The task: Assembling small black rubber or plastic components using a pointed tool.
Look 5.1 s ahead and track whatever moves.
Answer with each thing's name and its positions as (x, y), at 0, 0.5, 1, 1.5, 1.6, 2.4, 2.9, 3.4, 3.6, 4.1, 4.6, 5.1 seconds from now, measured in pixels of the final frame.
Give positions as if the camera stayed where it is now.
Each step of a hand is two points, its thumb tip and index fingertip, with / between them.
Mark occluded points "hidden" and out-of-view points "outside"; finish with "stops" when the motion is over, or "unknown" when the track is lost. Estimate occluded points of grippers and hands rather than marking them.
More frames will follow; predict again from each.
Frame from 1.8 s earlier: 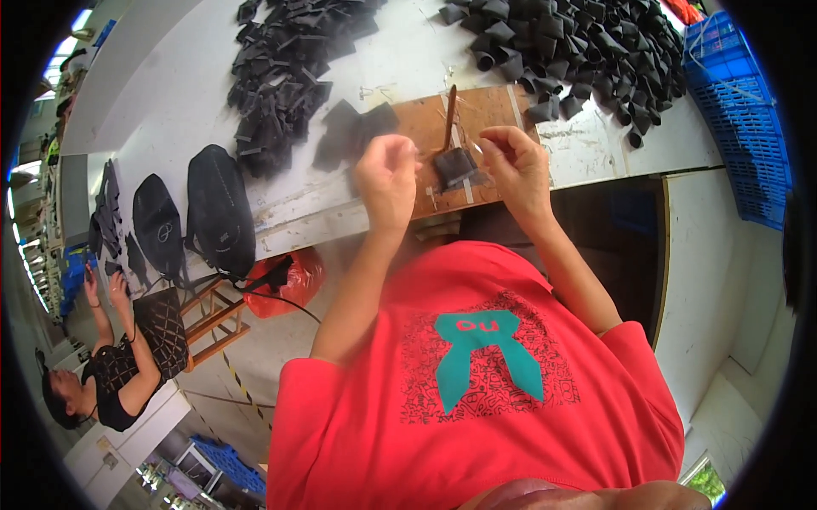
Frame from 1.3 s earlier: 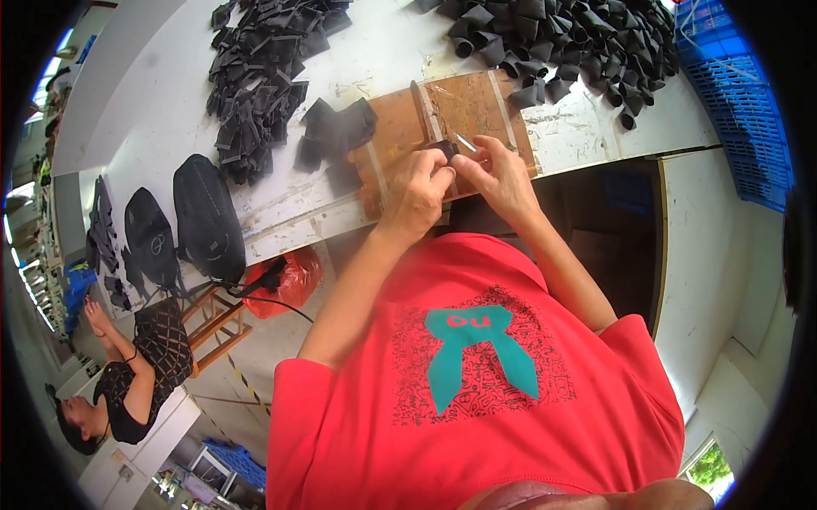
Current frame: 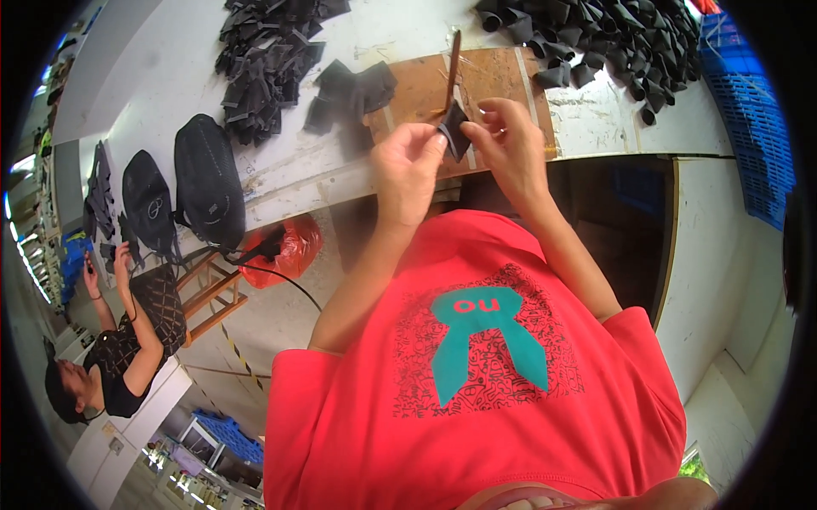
black fabric corner piece: (454, 130) (455, 130) (456, 108) (453, 66) (463, 54) (424, 52) (447, 58) (428, 64) (441, 67) hidden hidden hidden
black fabric corner piece: hidden hidden hidden hidden hidden hidden hidden hidden hidden (305, 59) (416, 88) (433, 105)
left hand: (444, 138)/(442, 136) (444, 131)/(434, 119) (422, 85)/(435, 66) (429, 56)/(408, 13) (436, 58)/(429, 21) (376, 61)/(395, 46) (415, 60)/(424, 51) (400, 68)/(408, 59) (416, 66)/(425, 64) (320, 70)/(315, 69) (385, 97)/(380, 93) (415, 102)/(416, 109)
right hand: (468, 126)/(476, 117) (462, 127)/(465, 127) (464, 57)/(483, 99) (473, 38)/(472, 45) (475, 56)/(482, 40) (455, 68)/(461, 51) (461, 73)/(462, 63) (465, 75)/(467, 65) (470, 75)/(475, 69) (491, 99)/(479, 115) (422, 127)/(448, 127) (455, 141)/(468, 140)

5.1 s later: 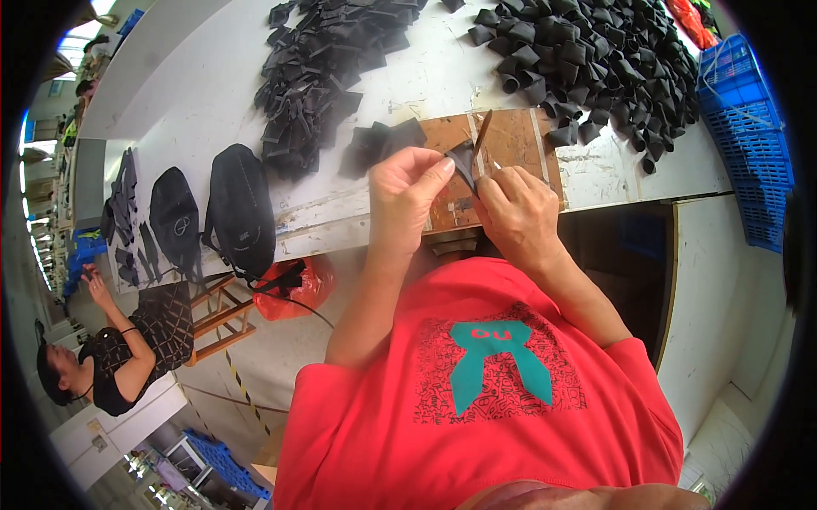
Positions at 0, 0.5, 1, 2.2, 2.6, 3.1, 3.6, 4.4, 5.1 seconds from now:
black fabric corner piece: (462, 163) (478, 165) (478, 166) (461, 134) hidden hidden hidden hidden hidden
black fabric corner piece: hidden hidden hidden hidden (369, 133) (364, 137) (444, 168) (463, 186) (473, 175)
left hand: (448, 160)/(448, 166) (467, 165)/(462, 161) (458, 152)/(458, 139) (429, 136)/(433, 127) (380, 141)/(380, 137) (395, 136)/(382, 137) (436, 167)/(434, 163) (463, 186)/(461, 191) (458, 179)/(448, 167)
right hand: (478, 195)/(490, 195) (493, 172)/(494, 165) (498, 144)/(495, 168) (484, 139)/(486, 125) (551, 85)/(531, 90) (491, 187)/(486, 202) (453, 188)/(458, 167) (482, 193)/(481, 184) (486, 184)/(488, 176)

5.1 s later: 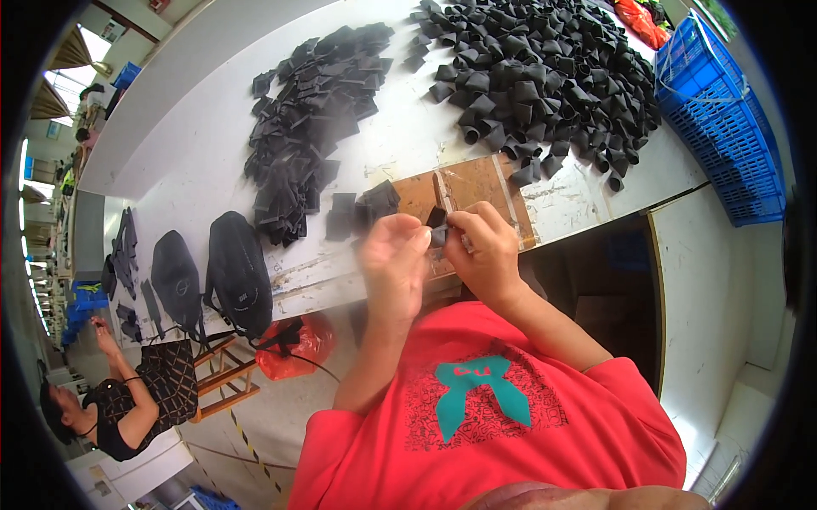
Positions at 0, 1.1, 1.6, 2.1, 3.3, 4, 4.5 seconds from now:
black fabric corner piece: (437, 227) (436, 192) (418, 192) (432, 185) hidden hidden hidden
black fabric corner piece: hidden hidden hidden hidden hidden (431, 250) (447, 258)
heap of black fabric cones: (546, 79) (546, 79) (546, 79) (546, 79) (517, 43) (574, 83) (574, 83)
left hand: (423, 233)/(413, 223) (429, 182)/(419, 161) (386, 195)/(390, 189) (432, 191)/(425, 184) (338, 230)/(328, 226) (423, 261)/(410, 242) (427, 247)/(430, 246)
right hand: (451, 233)/(451, 226) (443, 200)/(453, 167) (443, 193)/(442, 178) (446, 194)/(441, 180) (506, 58)/(506, 53) (443, 250)/(443, 248) (450, 232)/(447, 235)

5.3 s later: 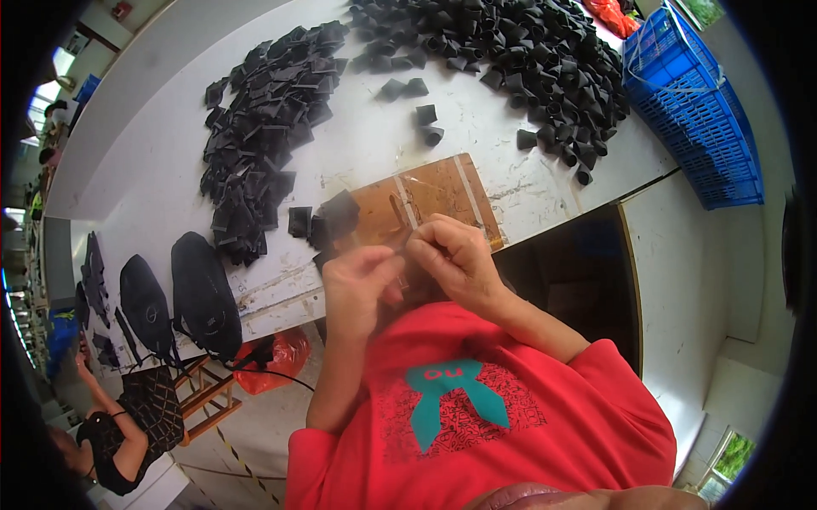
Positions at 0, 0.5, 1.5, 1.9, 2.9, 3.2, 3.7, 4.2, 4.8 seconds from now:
black fabric corner piece: (408, 259) (414, 270) (377, 239) (393, 250) (382, 206) (380, 215) (398, 202) hidden hidden
black fabric corner piece: (299, 222) (299, 222) (299, 222) (299, 222) (299, 222) (299, 222) (299, 222) (325, 227) (379, 236)
left hand: (397, 258)/(394, 257) (392, 263)/(394, 261) (382, 255)/(376, 252) (382, 247)/(376, 236) (358, 206)/(364, 194) (352, 220)/(355, 210) (393, 208)/(387, 199) (311, 212)/(307, 212) (373, 251)/(374, 239)
right hand: (411, 253)/(414, 246) (416, 234)/(420, 250) (403, 246)/(403, 242) (416, 235)/(414, 255) (394, 222)/(392, 191) (399, 214)/(398, 201) (412, 202)/(415, 197) (456, 191)/(446, 205) (390, 259)/(394, 249)

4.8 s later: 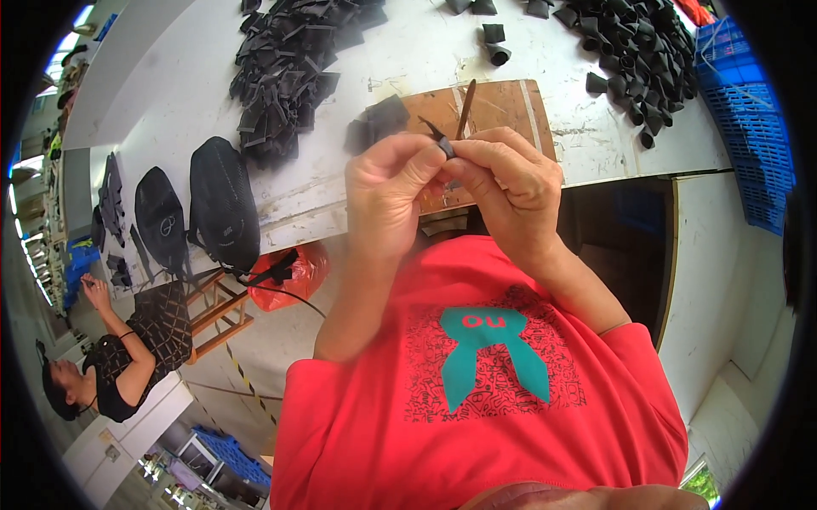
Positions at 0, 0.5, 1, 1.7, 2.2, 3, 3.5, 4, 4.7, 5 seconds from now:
black fabric corner piece: (439, 139) (438, 128) (466, 135) (450, 107) (441, 104) hidden hidden hidden hidden hidden
black fabric corner piece: hidden hidden hidden hidden hidden hidden (402, 136) (424, 138) (445, 136) (444, 128)
left hand: (433, 152)/(434, 139) (436, 142)/(426, 135) (439, 124)/(436, 105) (421, 89)/(428, 77) (438, 105)/(441, 98) (373, 127)/(361, 128) (377, 132)/(379, 131) (421, 149)/(421, 152) (439, 143)/(436, 144) (422, 140)/(409, 128)
right hand: (451, 164)/(459, 153) (466, 148)/(461, 134) (491, 105)/(486, 137) (457, 129)/(475, 89) (473, 116)/(479, 105) (505, 118)/(489, 133) (415, 161)/(426, 145) (442, 159)/(445, 153) (463, 152)/(463, 140) (466, 151)/(467, 129)

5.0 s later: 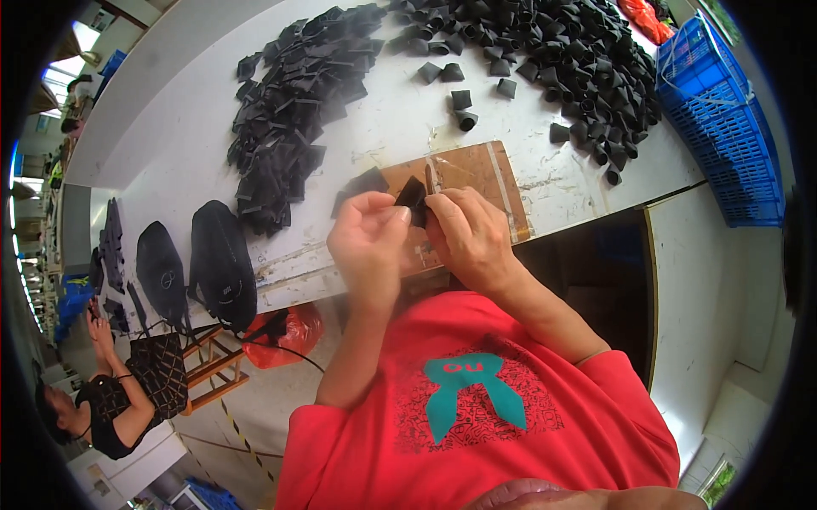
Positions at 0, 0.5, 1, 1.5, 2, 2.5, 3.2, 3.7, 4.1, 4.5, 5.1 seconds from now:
black fabric corner piece: (412, 200) (424, 209) (426, 184) (397, 172) (408, 174) (417, 171) hidden hidden hidden hidden hidden
black fabric corner piece: hidden hidden hidden hidden hidden (333, 207) (366, 217) (391, 224) (400, 235) (403, 218) (427, 207)
left hand: (394, 212)/(383, 201) (413, 204)/(407, 189) (407, 175)/(402, 155) (360, 175)/(375, 168) (412, 179)/(411, 169) (404, 187)/(412, 180) (325, 206)/(322, 204) (371, 226)/(373, 223) (398, 230)/(399, 225) (410, 222)/(404, 217) (401, 196)/(410, 183)
right hand: (433, 219)/(432, 199) (446, 192)/(446, 211) (433, 169)/(430, 189) (425, 186)/(432, 166) (440, 183)/(441, 171) (444, 180)/(440, 169) (466, 178)/(462, 181) (404, 234)/(414, 228) (415, 246)/(421, 229) (432, 220)/(431, 215) (445, 170)/(452, 203)

